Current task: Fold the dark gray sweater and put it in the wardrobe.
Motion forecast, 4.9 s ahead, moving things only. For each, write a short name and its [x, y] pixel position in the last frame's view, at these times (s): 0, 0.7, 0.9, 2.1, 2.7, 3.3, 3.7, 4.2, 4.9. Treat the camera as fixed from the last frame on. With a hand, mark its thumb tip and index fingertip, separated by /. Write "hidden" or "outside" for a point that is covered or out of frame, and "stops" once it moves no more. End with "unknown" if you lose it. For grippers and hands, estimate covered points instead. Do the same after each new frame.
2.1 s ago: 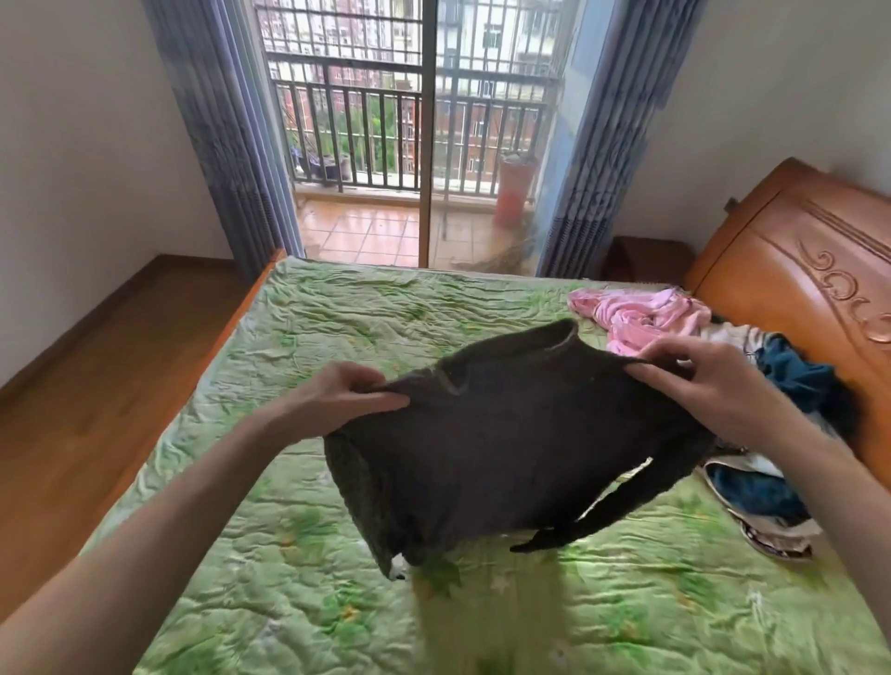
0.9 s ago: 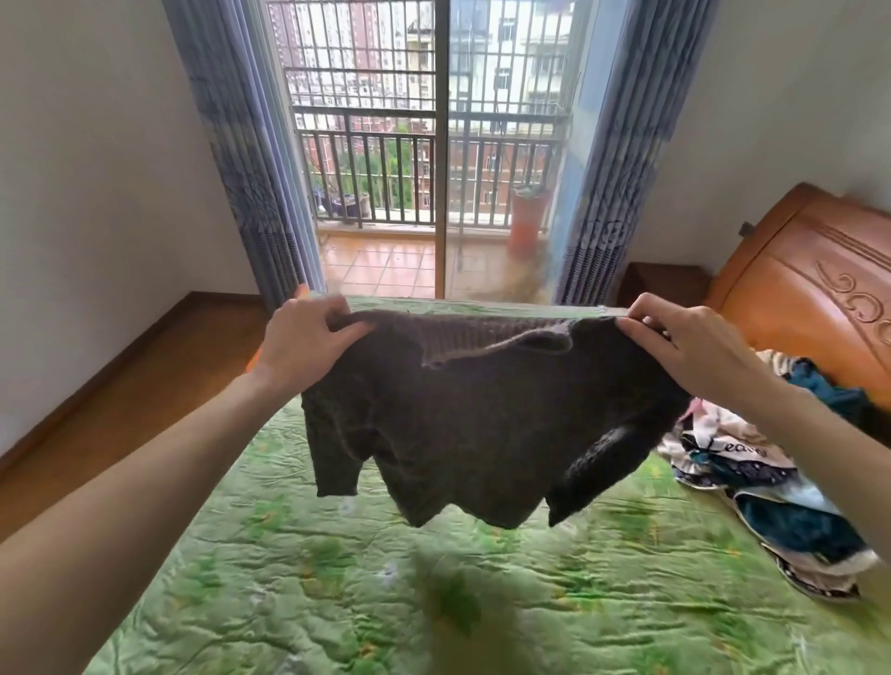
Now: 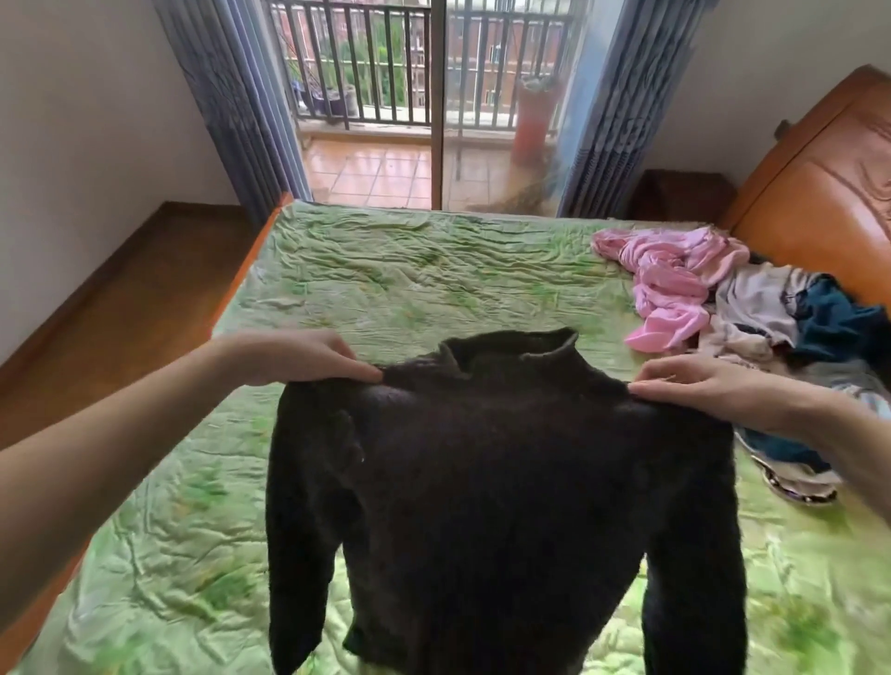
dark gray knit sweater: [494, 543] [464, 484] [460, 458] [467, 491] [467, 508] [472, 496] [482, 479] [480, 475] [469, 475]
left hand: [384, 376]/[359, 404] [411, 388]/[400, 388] [405, 368]/[394, 370] [466, 436]/[467, 415] [510, 446]/[499, 423] [567, 433]/[559, 428] [573, 418]/[572, 414] [570, 419]/[562, 416] [613, 470]/[617, 440]
right hand: [631, 387]/[635, 410] [528, 400]/[537, 400] [511, 370]/[522, 370] [502, 428]/[505, 411] [556, 431]/[558, 444] [591, 443]/[586, 449] [628, 447]/[629, 455] [659, 445]/[666, 452] [705, 470]/[715, 475]

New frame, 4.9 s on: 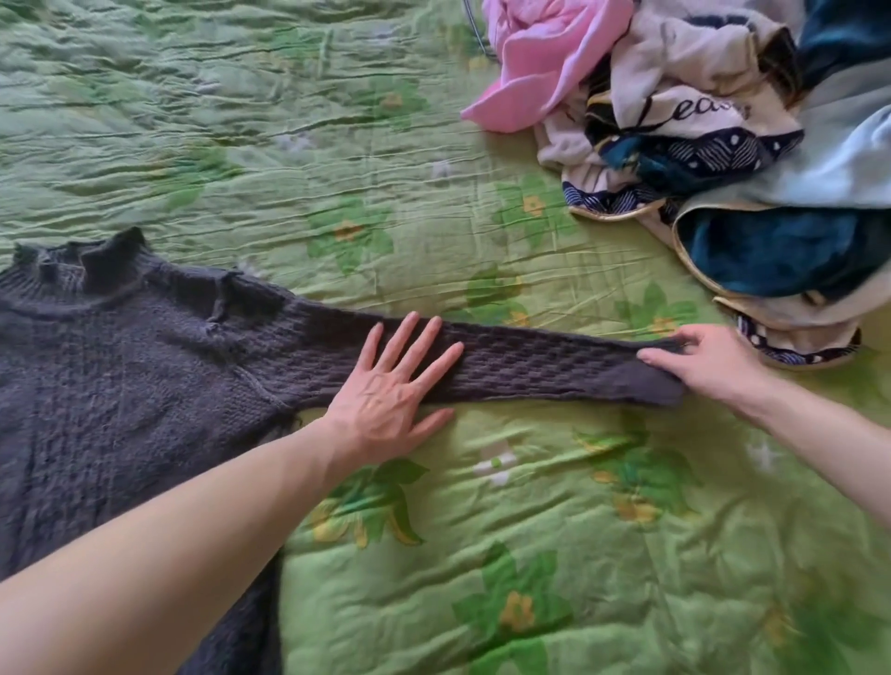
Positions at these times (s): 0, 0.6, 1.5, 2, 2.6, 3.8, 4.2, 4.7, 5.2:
dark gray knit sweater: [97, 529] [89, 549] [140, 617] [140, 617] [128, 591] outside outside outside outside
left hand: [452, 408]/[457, 339] [487, 427]/[491, 363] [147, 458]/[131, 394] outside outside outside outside outside outside
right hand: [635, 354]/[655, 358] [667, 355]/[682, 378] [246, 429]/[276, 372] outside/[46, 414] outside outside outside outside outside

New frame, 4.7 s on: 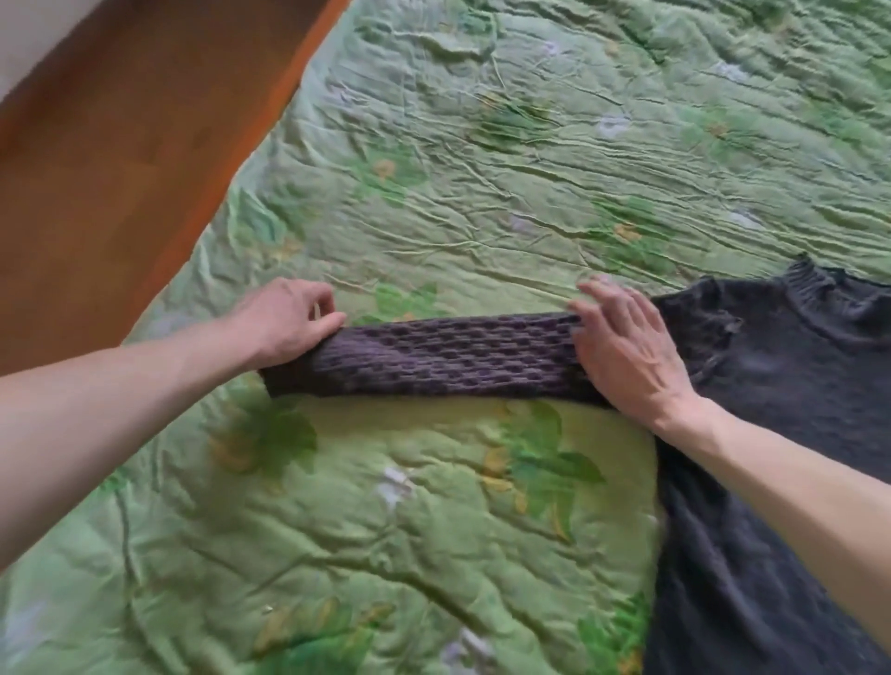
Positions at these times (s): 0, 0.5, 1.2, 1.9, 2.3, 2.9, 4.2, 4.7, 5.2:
dark gray knit sweater: [821, 557] [850, 586] outside [814, 594] [810, 597] [810, 597] [873, 606] outside outside
left hand: [348, 315]/[326, 322] [330, 348]/[312, 349] [765, 356]/[736, 326] [708, 344]/[692, 313] [763, 382]/[763, 336] [791, 426]/[769, 362] outside outside outside
right hand: [579, 332]/[576, 304] [534, 372]/[517, 327] [812, 339]/[793, 353] outside outside outside outside outside outside

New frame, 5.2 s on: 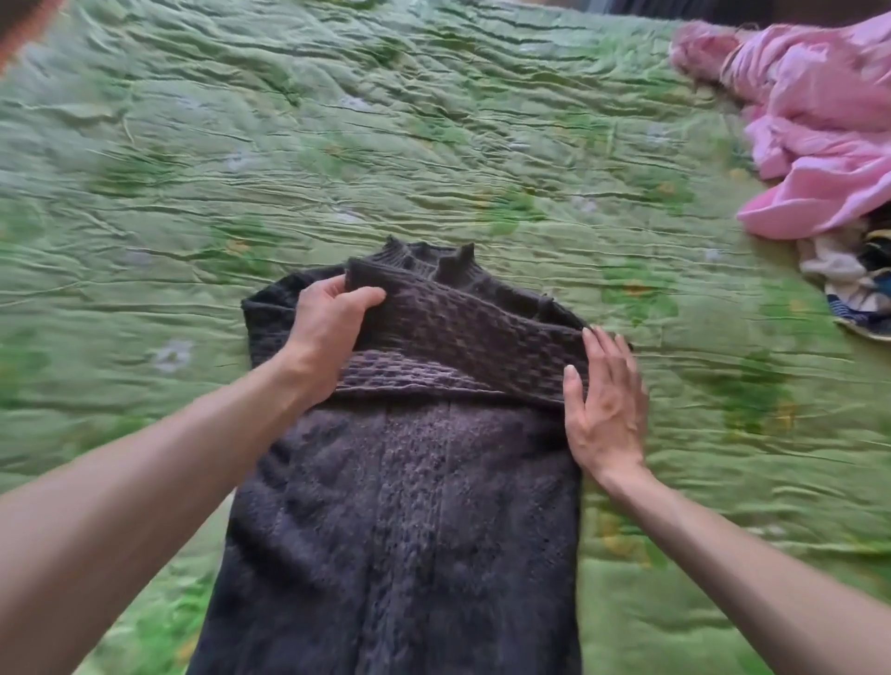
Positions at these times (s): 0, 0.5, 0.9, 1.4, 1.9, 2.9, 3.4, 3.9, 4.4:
dark gray knit sweater: [404, 543] [405, 547] [410, 536] [417, 509] [413, 530] [422, 543] [422, 543] [422, 543] [415, 560]
left hand: [385, 295]/[392, 294] [283, 338]/[263, 324] [346, 380]/[347, 332] [352, 297]/[344, 261] [292, 351]/[310, 341] [368, 429]/[361, 373] [338, 608]/[341, 534] outside/[259, 624] outside
right hand: [573, 369]/[589, 333] [519, 384]/[546, 345] [499, 379]/[519, 340] [494, 299]/[503, 278] [536, 370]/[543, 354] [507, 424]/[525, 381] [478, 621]/[493, 554] outside/[497, 656] outside

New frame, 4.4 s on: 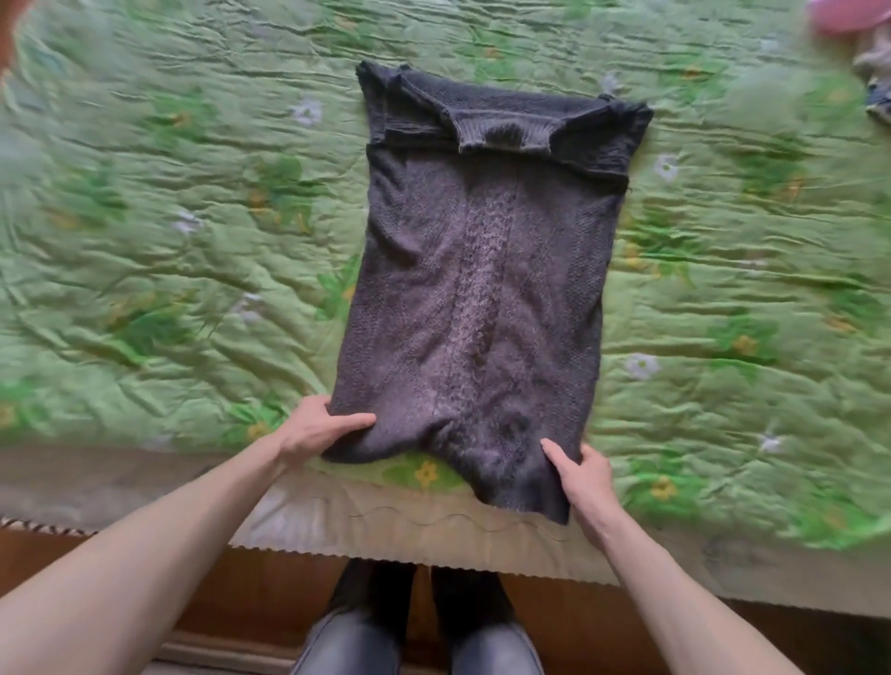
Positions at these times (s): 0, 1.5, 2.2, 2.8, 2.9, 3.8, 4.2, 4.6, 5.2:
dark gray knit sweater: [480, 292] [483, 302] [483, 285] [488, 241] [491, 229] [490, 213] stops
left hand: [372, 422]/[367, 415] [312, 464]/[351, 443] [346, 360]/[332, 359] [345, 191]/[346, 198] [346, 166]/[348, 180] [430, 197]/[426, 167] [429, 235]/[431, 196] [421, 311]/[431, 251] [371, 288]/[404, 264]
right hand: [544, 443]/[551, 441] [589, 527]/[555, 456] [592, 428]/[588, 439] [643, 223]/[640, 245] [643, 198]/[640, 221] [571, 201]/[583, 173] [561, 231]/[580, 201] [533, 287]/[555, 242] [606, 308]/[577, 272]

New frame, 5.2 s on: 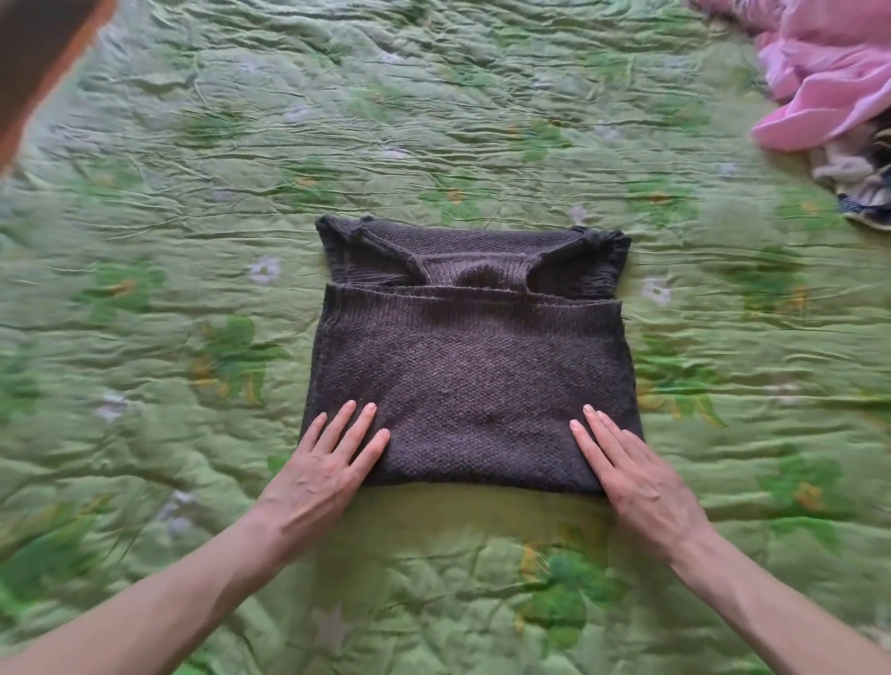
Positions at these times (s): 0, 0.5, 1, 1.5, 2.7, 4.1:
dark gray knit sweater: [473, 359] [471, 493] [465, 445] [468, 382] [461, 368] [424, 332]
left hand: [335, 469]/[376, 430] [269, 621]/[302, 606] [253, 497]/[259, 492] [278, 310]/[281, 312] [402, 355]/[378, 310] [491, 275]/[493, 288]
right hand: [628, 465]/[584, 420] [720, 660]/[623, 576] [695, 483]/[680, 480] [656, 323]/[664, 331] [545, 351]/[563, 316] [543, 283]/[507, 283]

